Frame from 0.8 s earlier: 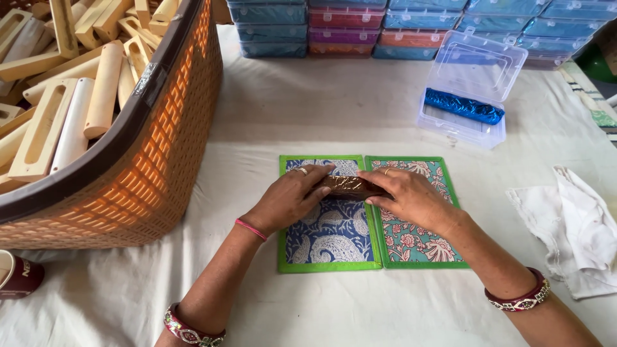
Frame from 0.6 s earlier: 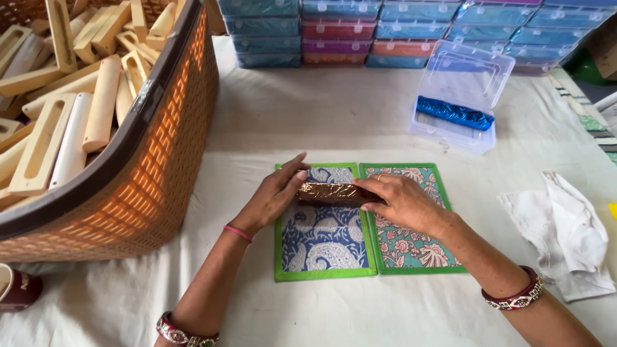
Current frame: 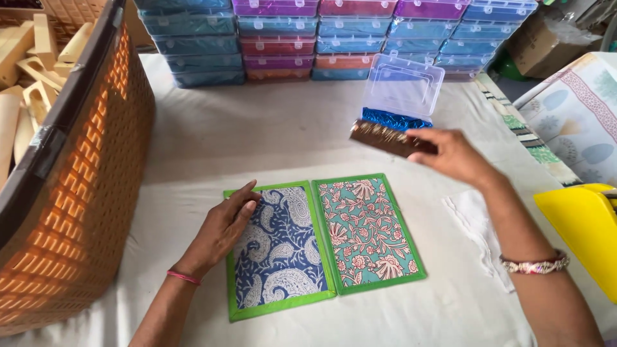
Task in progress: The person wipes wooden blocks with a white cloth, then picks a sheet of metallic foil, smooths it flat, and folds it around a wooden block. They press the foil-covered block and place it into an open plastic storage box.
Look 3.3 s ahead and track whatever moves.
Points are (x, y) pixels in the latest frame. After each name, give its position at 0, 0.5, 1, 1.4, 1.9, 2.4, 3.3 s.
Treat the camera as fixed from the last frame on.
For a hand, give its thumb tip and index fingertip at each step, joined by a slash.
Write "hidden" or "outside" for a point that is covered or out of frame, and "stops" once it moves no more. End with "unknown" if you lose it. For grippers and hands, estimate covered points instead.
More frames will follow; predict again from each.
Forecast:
brown foil-wrapped block: (391, 140) (402, 129) (392, 127) stops
left hand: (253, 203)/(256, 182) (258, 211)/(258, 184) (260, 214)/(261, 185) (262, 211)/(263, 185) (350, 139)/(351, 116) (361, 133)/(361, 116) (365, 132)/(350, 113)
right hand: (411, 158)/(407, 134) (422, 143)/(419, 120) (408, 141)/(404, 120) (402, 141)/(401, 120) (422, 133)/(425, 114) (425, 142)/(427, 133) (407, 130)/(405, 116)

